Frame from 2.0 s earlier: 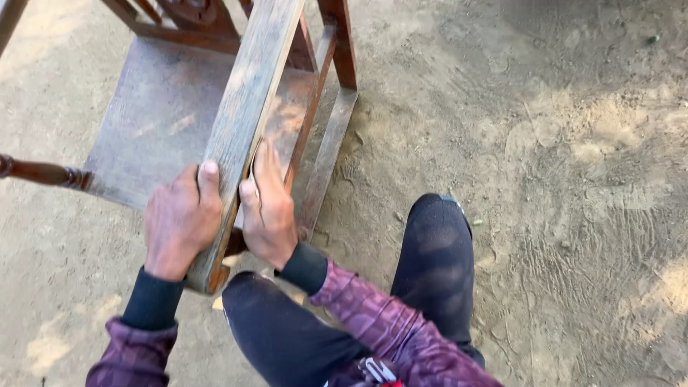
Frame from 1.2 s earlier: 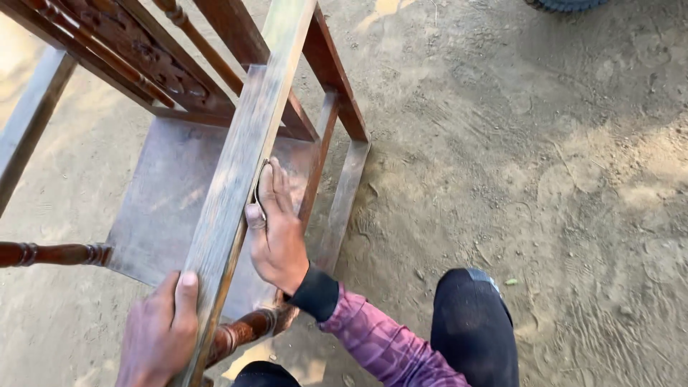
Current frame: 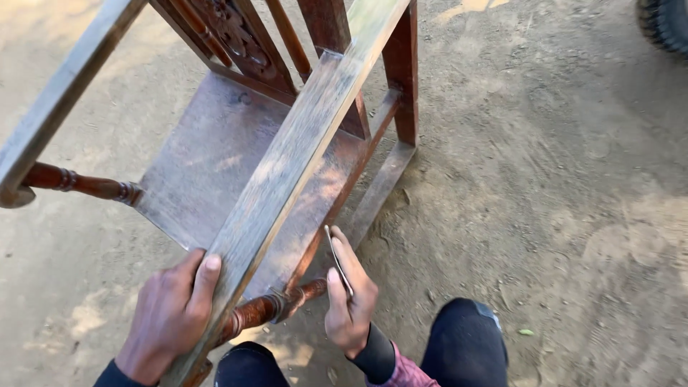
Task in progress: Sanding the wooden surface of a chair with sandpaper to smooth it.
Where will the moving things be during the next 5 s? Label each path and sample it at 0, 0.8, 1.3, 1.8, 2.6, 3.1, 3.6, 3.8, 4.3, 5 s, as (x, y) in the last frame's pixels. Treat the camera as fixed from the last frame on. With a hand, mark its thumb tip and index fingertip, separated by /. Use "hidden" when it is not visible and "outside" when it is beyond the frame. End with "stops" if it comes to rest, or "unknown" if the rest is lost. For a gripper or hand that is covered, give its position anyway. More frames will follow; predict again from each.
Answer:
folded piece of brown sandpaper: (338, 261) (263, 246) (227, 297) (205, 343) (227, 304) (218, 322) (186, 382) (237, 287) (202, 355) (231, 308)
left hand: (209, 258)/(208, 287) (214, 269)/(214, 272) (202, 274)/(208, 275) (209, 271)/(214, 278) (218, 262)/(214, 274) (218, 263)/(217, 273) (218, 263)/(214, 274) (218, 264)/(212, 273) (208, 261)/(215, 265) (203, 264)/(215, 265)
right hand: (330, 279)/(333, 238) (244, 262)/(280, 208) (209, 315)/(247, 260) (184, 362)/(208, 308) (210, 331)/(249, 267) (199, 343)/(241, 278) outside/(202, 341) (221, 313)/(254, 258) outside/(222, 310) (224, 327)/(249, 264)

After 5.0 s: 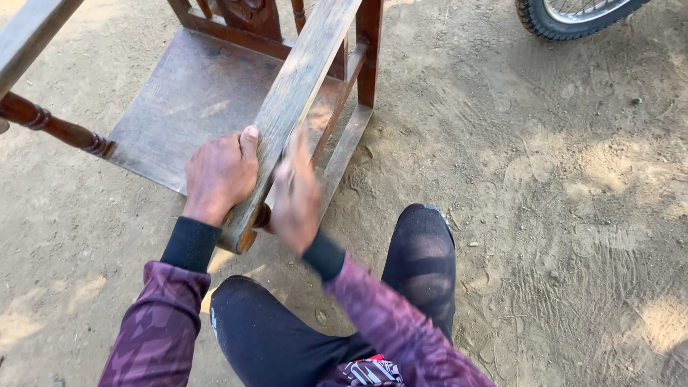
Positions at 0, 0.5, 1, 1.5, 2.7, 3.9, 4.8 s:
folded piece of brown sandpaper: (288, 154) (286, 155) (292, 138) (300, 119) (339, 59) outside (329, 177)
right hand: (289, 161)/(298, 122) (283, 161)/(297, 124) (292, 146)/(307, 112) (293, 128)/(311, 99) (334, 69)/(350, 38) outside (333, 184)/(335, 158)

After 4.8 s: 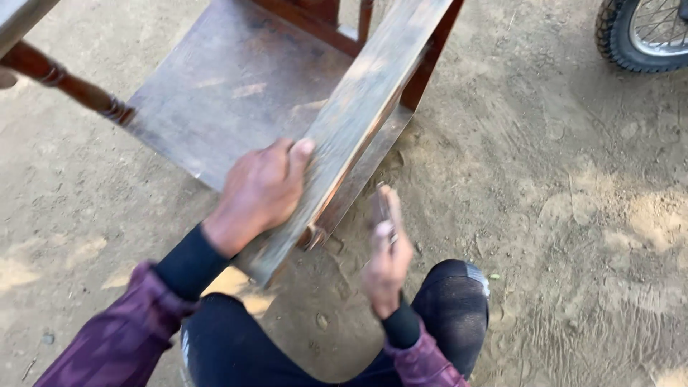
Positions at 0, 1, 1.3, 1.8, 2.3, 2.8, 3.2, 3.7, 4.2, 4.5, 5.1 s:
folded piece of brown sandpaper: (383, 212) (251, 293) (250, 298) (250, 316) (276, 288) (243, 336) (259, 307) (311, 218) (274, 287) (313, 218) (273, 283)
left hand: (306, 147)/(294, 174) (234, 221)/(234, 206) (229, 224)/(231, 222) (234, 229)/(233, 232) (235, 227)/(237, 230) (236, 222)/(238, 224) (234, 228)/(235, 226) (230, 236)/(230, 240) stops
right hand: (389, 224)/(391, 188) (229, 310)/(272, 269) (227, 319)/(275, 275) (229, 329)/(278, 285) (256, 308)/(297, 264) (226, 356)/(266, 296) (242, 321)/(274, 272) (298, 236)/(327, 199) (257, 304)/(295, 258) (299, 232)/(334, 197) (256, 297)/(292, 265)

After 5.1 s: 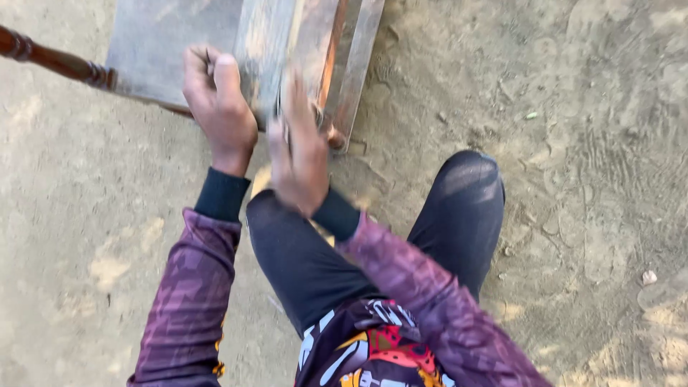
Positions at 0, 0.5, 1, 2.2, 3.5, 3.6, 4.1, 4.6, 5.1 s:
folded piece of brown sandpaper: (281, 105) (269, 149) (273, 125) (271, 117) (270, 131) (273, 126) (288, 49) outside outside
left hand: (220, 63)/(227, 73) (222, 60)/(222, 75) (218, 63)/(224, 72) (227, 65)/(225, 75) (228, 56)/(228, 75) (230, 55)/(229, 72) (227, 63)/(232, 78) (232, 62)/(235, 82) (237, 60)/(237, 81)
right hand: (272, 129)/(290, 76) (261, 172)/(276, 124) (262, 140)/(284, 87) (258, 134)/(279, 80) (265, 150)/(274, 94) (270, 137)/(281, 86) (276, 54)/outside outside outside

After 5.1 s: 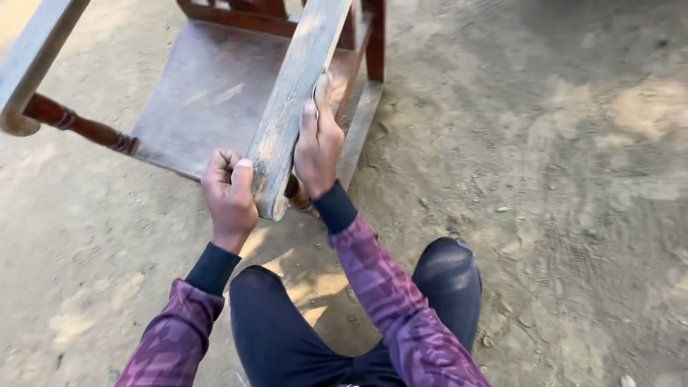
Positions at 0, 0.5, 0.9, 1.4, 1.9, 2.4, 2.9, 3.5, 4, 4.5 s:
folded piece of brown sandpaper: (316, 97) (298, 152) (373, 47) (278, 168) (352, 75) (275, 206) (273, 229) (281, 189) (267, 229) (268, 233)
right hand: (308, 105)/(321, 76) (289, 172)/(312, 127) (367, 65)/(376, 34) (287, 191)/(272, 168) (348, 80)/(348, 60) (262, 229)/(282, 194) (265, 239)/(281, 200) (266, 218)/(288, 179) (260, 244)/(281, 200) (263, 238)/(277, 197)

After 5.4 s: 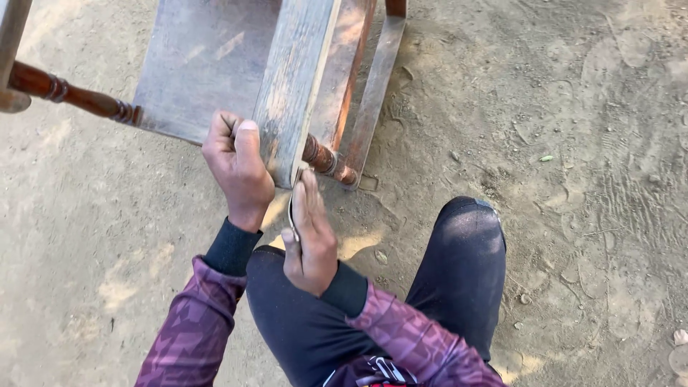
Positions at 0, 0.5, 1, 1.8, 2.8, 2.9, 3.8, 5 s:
folded piece of brown sandpaper: (292, 212) (297, 207) (369, 172) (316, 96) (284, 141) (293, 98) outside hidden
left hand: (248, 124)/(241, 148) (250, 120)/(245, 143) (249, 121)/(245, 143) (248, 124)/(249, 142) (227, 122)/(242, 147) (210, 128)/(235, 153) (227, 119)/(243, 148) (244, 119)/(249, 143)
right hand: (282, 227)/(294, 175) (289, 218)/(299, 172) (374, 182)/(372, 156) (312, 115)/(332, 64) (315, 156)/(282, 134) (332, 128)/(286, 111) outside outside

